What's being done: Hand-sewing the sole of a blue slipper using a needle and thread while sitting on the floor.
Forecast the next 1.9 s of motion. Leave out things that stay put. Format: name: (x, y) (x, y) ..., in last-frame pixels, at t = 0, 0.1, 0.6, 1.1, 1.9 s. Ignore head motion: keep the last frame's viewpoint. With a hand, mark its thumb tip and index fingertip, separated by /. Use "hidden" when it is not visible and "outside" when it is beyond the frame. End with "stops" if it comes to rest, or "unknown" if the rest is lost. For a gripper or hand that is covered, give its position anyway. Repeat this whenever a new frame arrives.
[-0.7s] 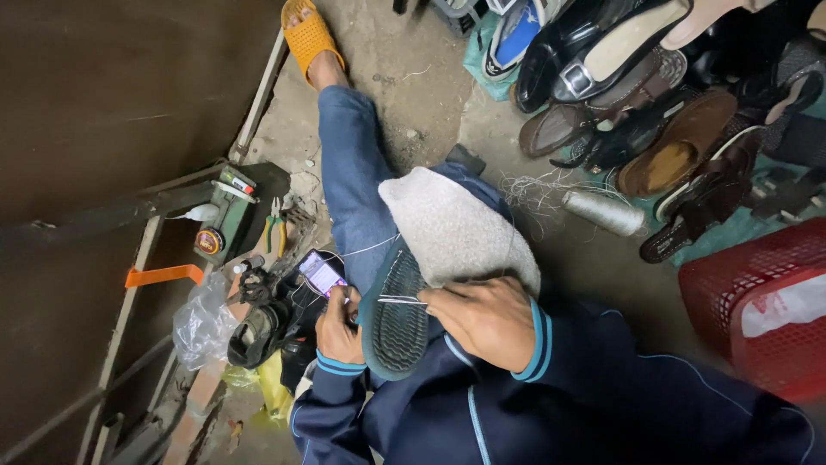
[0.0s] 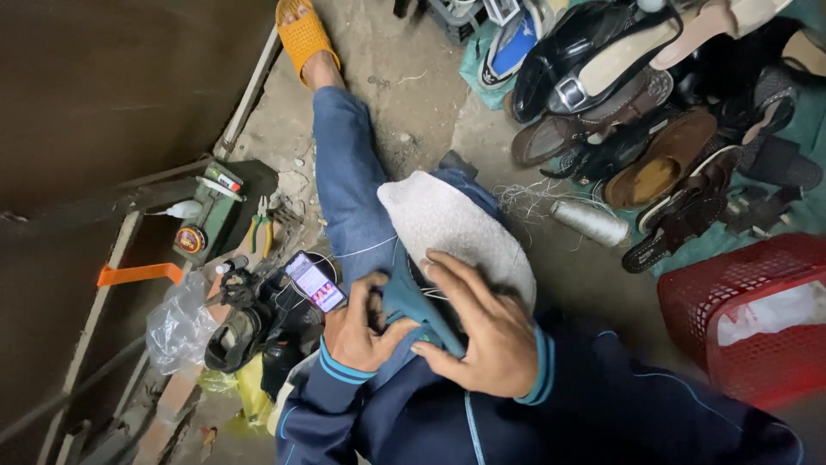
blue slipper: (413, 306) (411, 305) (411, 302) (456, 273) (468, 269)
white sewing thread with needle: (374, 247) (375, 246) (366, 253) (350, 267) (327, 278)
left hand: (419, 323)/(383, 277) (415, 322)/(374, 287) (364, 336)/(339, 328) (402, 295)/(397, 310) (413, 265)/(426, 259)
right hand: (419, 347)/(428, 264) (412, 344)/(421, 266) (422, 329)/(434, 293) (512, 216)/(525, 251) (507, 206)/(521, 239)

